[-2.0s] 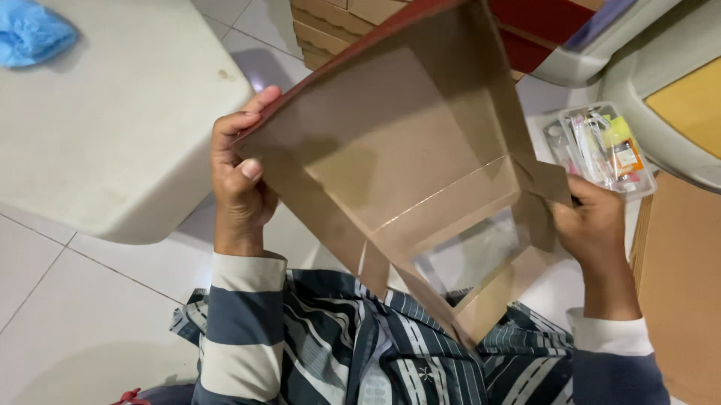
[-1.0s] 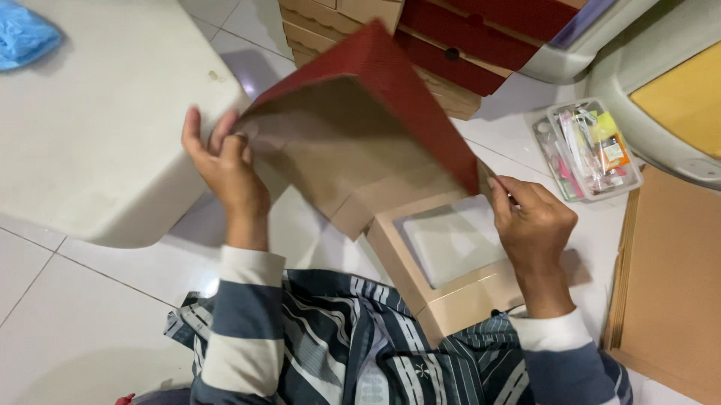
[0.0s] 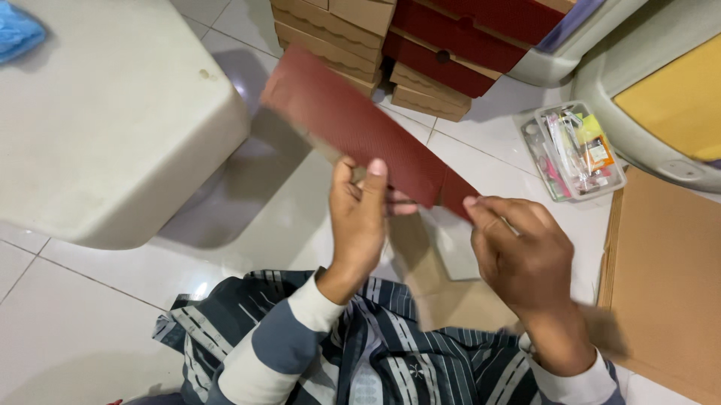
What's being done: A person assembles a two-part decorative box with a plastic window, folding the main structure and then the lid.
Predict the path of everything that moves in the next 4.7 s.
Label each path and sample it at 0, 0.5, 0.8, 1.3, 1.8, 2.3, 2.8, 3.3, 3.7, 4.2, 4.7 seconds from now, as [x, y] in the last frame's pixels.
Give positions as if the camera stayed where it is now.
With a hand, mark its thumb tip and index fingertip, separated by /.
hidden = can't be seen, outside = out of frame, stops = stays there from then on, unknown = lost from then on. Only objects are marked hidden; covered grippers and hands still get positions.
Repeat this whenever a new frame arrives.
red and tan cardboard window box: [406, 186] [405, 193] [410, 199] [414, 208] [408, 201] [409, 204] [401, 196] [396, 193] [395, 195] [395, 202] [390, 205]
left hand: [374, 167]/[371, 157] [398, 189]/[385, 173] [394, 178]/[387, 169] [402, 196]/[385, 174] [408, 207]/[381, 173] [416, 207]/[408, 185] [410, 208]/[409, 190] [408, 205]/[402, 184] [411, 213]/[405, 184] [413, 211]/[409, 188] [402, 186]/[396, 170]
right hand: [483, 216]/[467, 211] [433, 236]/[444, 202] [433, 222]/[452, 199] [414, 206]/[421, 183] [429, 176]/[425, 179] [437, 195]/[426, 196] [435, 192]/[422, 197] [432, 193]/[420, 193] [425, 195]/[418, 193] [425, 200]/[415, 202] [432, 248]/[424, 198]

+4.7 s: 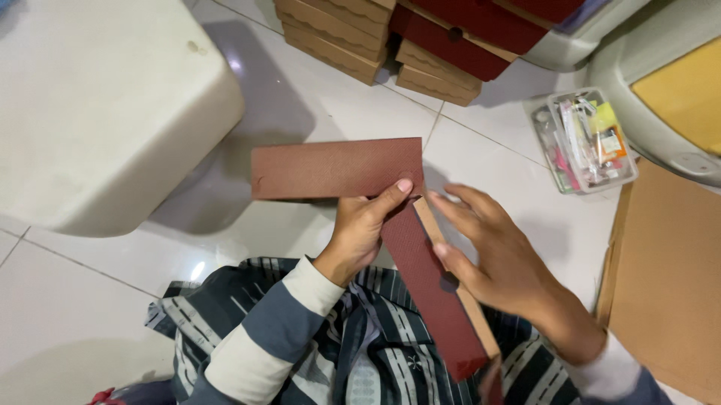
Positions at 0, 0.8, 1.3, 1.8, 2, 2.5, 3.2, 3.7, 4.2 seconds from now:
red and tan cardboard window box: [397, 202] [423, 227] [429, 229] [446, 225] [462, 245] [438, 232] [419, 238] [406, 205] [407, 201]
left hand: [410, 182]/[403, 164] [395, 187]/[402, 188] [387, 177]/[388, 180] [429, 208]/[424, 160] [445, 219]/[430, 199] [434, 238]/[425, 224] [425, 245]/[403, 225] [400, 206]/[391, 208] [421, 186]/[396, 197]
right hand: [440, 250]/[433, 196] [599, 187]/[663, 181] [600, 276]/[681, 294] [606, 328]/[584, 312] [507, 270]/[519, 255] [437, 239]/[426, 236] [419, 260]/[409, 255] [383, 279]/[408, 242] [440, 260]/[426, 250]

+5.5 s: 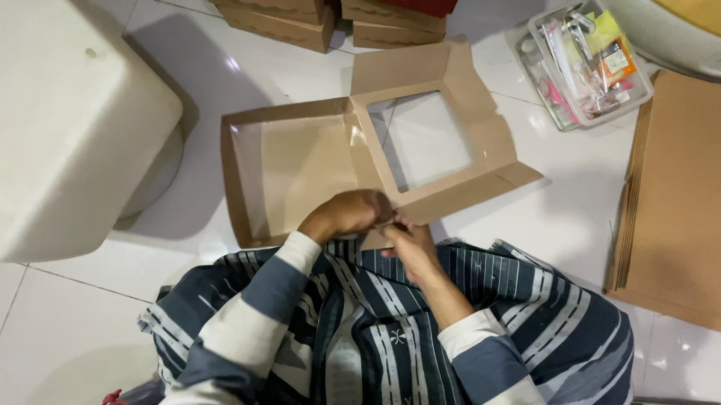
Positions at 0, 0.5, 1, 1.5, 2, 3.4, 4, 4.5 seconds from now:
red and tan cardboard window box: [372, 152] [389, 156] [391, 147] [407, 149] [404, 143] [389, 152] stops
left hand: [383, 225]/[388, 228] [384, 231]/[390, 229] [387, 211]/[388, 209] [388, 236]/[394, 229] [418, 210]/[417, 203] [394, 200]/[400, 193] [398, 202]/[404, 201] [396, 207]/[403, 206]
right hand: [383, 233]/[390, 219] [430, 203]/[430, 208] [418, 205]/[439, 185] [444, 187]/[446, 194] [435, 195]/[441, 179] [427, 203]/[439, 197] [420, 208]/[441, 204] [419, 210]/[440, 206]

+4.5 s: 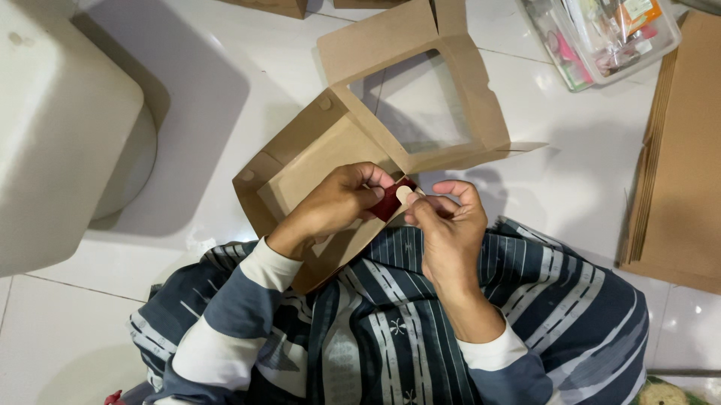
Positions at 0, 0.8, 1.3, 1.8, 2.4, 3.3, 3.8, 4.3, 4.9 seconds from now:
red and tan cardboard window box: [370, 135] [362, 142] [359, 154] [360, 153] [441, 169] [430, 152] [364, 119] [406, 139] [431, 160]
left hand: [387, 194]/[395, 191] [393, 184]/[395, 186] [394, 207]/[391, 206] [397, 216]/[394, 206] [355, 146]/[351, 140] [322, 104]/[318, 116] [284, 146]/[299, 113] [289, 140]/[320, 121] [348, 190]/[356, 154]
right hand: [412, 195]/[435, 189] [405, 199]/[427, 188] [394, 203]/[414, 197] [508, 149]/[471, 159] [492, 194]/[516, 154] [540, 189]/[543, 164] [568, 150]/[497, 162] [492, 133]/[503, 135] [445, 180]/[449, 192]

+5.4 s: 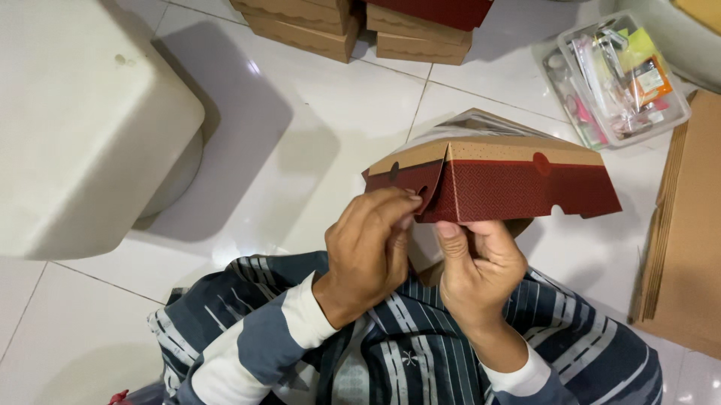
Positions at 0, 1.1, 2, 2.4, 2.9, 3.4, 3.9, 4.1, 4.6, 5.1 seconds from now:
red and tan cardboard window box: [479, 186] [473, 184] [466, 181] [460, 183] [482, 183] [409, 157] [402, 176] [410, 179] [395, 195] [410, 194]
left hand: [407, 214]/[418, 200] [400, 209]/[420, 207] [395, 220]/[420, 213] [413, 230]/[422, 206] [427, 242]/[432, 193] [312, 175]/[320, 147] [287, 171]/[293, 147] [281, 139]/[280, 102] [396, 232]/[394, 224] [416, 214]/[395, 233]
right hand: [445, 224]/[450, 217] [439, 223]/[445, 204] [441, 233]/[443, 222] [433, 219]/[443, 194] [440, 236]/[449, 191] [477, 212]/[495, 210] [502, 152]/[498, 137] [515, 153]/[514, 163] [485, 198]/[469, 190] [495, 213]/[494, 192]

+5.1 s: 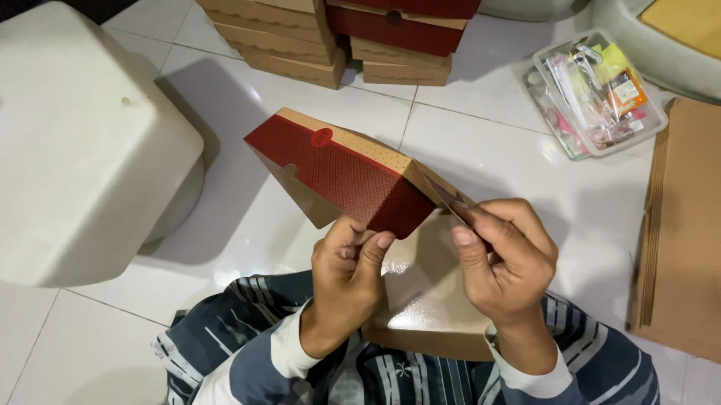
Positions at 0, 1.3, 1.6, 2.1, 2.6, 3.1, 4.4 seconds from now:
red and tan cardboard window box: [383, 214] [378, 204] [368, 215] [364, 227] [374, 221] [419, 214] [436, 199]
left hand: [389, 232]/[371, 250] [412, 243]/[397, 256] [405, 248]/[387, 260] [411, 244]/[418, 234] [409, 242]/[412, 238] [418, 255]/[427, 249] [333, 165]/[357, 183]
right hand: [461, 229]/[462, 209] [434, 240]/[432, 233] [434, 237]/[434, 228] [424, 249]/[429, 244] [411, 281]/[445, 209] [468, 233]/[514, 159] [511, 221]/[516, 163]

